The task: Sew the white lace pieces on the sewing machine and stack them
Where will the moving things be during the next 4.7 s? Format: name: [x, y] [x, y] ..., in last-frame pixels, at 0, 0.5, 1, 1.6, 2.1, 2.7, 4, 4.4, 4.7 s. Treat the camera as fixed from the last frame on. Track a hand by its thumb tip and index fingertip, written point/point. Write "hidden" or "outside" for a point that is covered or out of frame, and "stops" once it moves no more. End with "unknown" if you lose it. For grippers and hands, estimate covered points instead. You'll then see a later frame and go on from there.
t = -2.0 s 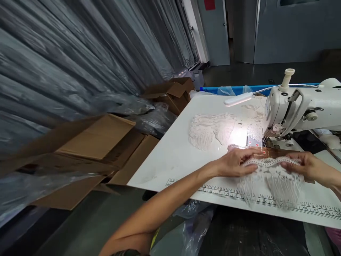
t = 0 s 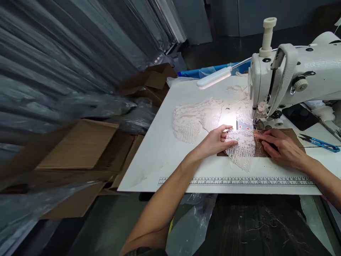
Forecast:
left hand: [237, 143]/[233, 128] [238, 145]/[233, 127] [237, 144]/[233, 127] [237, 144]/[232, 126] [235, 135]/[235, 125] [248, 152]/[248, 139] [249, 136]/[247, 122] stops
right hand: [263, 143]/[252, 136] [261, 145]/[251, 140] [264, 142]/[253, 135] [262, 151]/[250, 148] [261, 151]/[250, 147] [261, 152]/[250, 147] [247, 135]/[248, 129] [245, 133]/[250, 127] [247, 132]/[251, 127]

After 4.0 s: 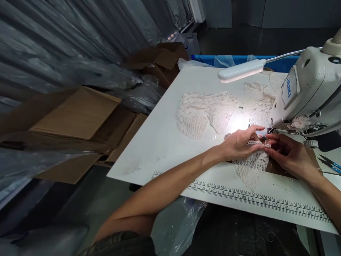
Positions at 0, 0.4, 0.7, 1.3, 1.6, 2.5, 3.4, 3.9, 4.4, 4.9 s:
white lace piece: [253, 163] [252, 163] [252, 164] [253, 164] [253, 165] [252, 167] [254, 165] [258, 162] [257, 153] [257, 151]
left hand: [264, 147]/[264, 129] [264, 149]/[263, 129] [264, 147]/[263, 128] [265, 147]/[264, 127] [264, 149]/[265, 129] [267, 152]/[266, 131] [261, 141]/[263, 130] [261, 153]/[262, 146] [251, 178]/[251, 169] [254, 164]/[253, 168]
right hand: [263, 147]/[263, 138] [263, 145]/[266, 136] [264, 144]/[266, 136] [263, 144]/[266, 135] [264, 145]/[266, 135] [267, 146]/[270, 135] [272, 171]/[259, 164] [278, 168]/[264, 161] [281, 160]/[270, 159] [282, 158]/[271, 156]

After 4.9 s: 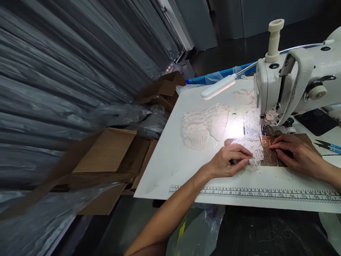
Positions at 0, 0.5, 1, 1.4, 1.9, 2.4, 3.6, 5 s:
white lace piece: [250, 148] [252, 151] [251, 148] [251, 148] [248, 154] [247, 152] [253, 157] [258, 153]
left hand: [249, 160]/[251, 163] [246, 154]/[246, 157] [249, 163]/[250, 167] [249, 163]/[252, 166] [245, 147]/[245, 143] [245, 132]/[239, 138] [259, 162]/[260, 144] [260, 145]/[261, 135]
right hand: [276, 149]/[267, 150] [271, 149]/[258, 144] [270, 147]/[259, 139] [272, 152]/[258, 148] [271, 157]/[257, 155] [271, 157]/[258, 155] [270, 157]/[259, 155] [271, 149]/[260, 146]

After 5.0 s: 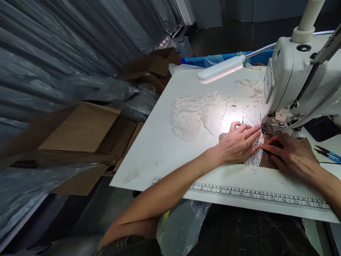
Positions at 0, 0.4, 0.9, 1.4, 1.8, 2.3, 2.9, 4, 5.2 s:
white lace piece: [255, 154] [256, 154] [255, 153] [257, 154] [259, 149] [257, 144] [257, 144] [260, 141] [257, 140]
left hand: [258, 146]/[260, 134] [259, 146]/[261, 134] [260, 146]/[260, 133] [258, 147]/[259, 140] [261, 145]/[258, 135] [258, 136]/[259, 126] [256, 141]/[258, 135] [259, 146]/[260, 149] [257, 151]/[255, 154]
right hand: [270, 151]/[258, 146] [271, 151]/[259, 146] [272, 150]/[257, 146] [271, 150]/[259, 143] [270, 147]/[261, 138] [272, 147]/[261, 141] [286, 152]/[273, 143] [267, 156]/[260, 150] [272, 146]/[261, 141]

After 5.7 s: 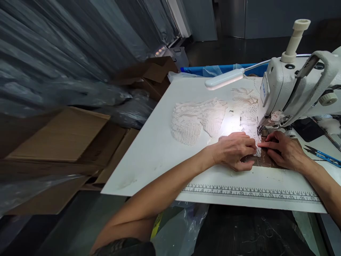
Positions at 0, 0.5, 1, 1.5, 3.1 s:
white lace piece: [254, 139] [250, 130] [248, 127] [247, 124] [249, 121]
bunch of stitched white lace: [246, 96] [246, 96] [246, 96] [246, 96] [255, 98]
left hand: [252, 160]/[253, 155] [251, 157]/[252, 150] [252, 154]/[256, 143] [253, 152]/[254, 139] [257, 94]/[255, 96]
right hand: [266, 148]/[256, 145] [265, 145]/[257, 139] [266, 146]/[257, 139] [265, 146]/[257, 139] [269, 145]/[263, 133]

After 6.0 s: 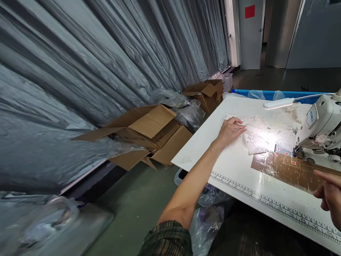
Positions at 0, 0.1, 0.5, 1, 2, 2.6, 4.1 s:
white lace piece: [249, 134] [251, 134] [277, 178] [284, 171] [288, 171] [287, 170] [289, 172]
left hand: [244, 129]/[245, 130] [247, 130]/[245, 131] [288, 173]/[283, 165] [272, 148]/[271, 145] [287, 175]/[287, 167] [290, 184]/[294, 170] [290, 173]/[287, 167]

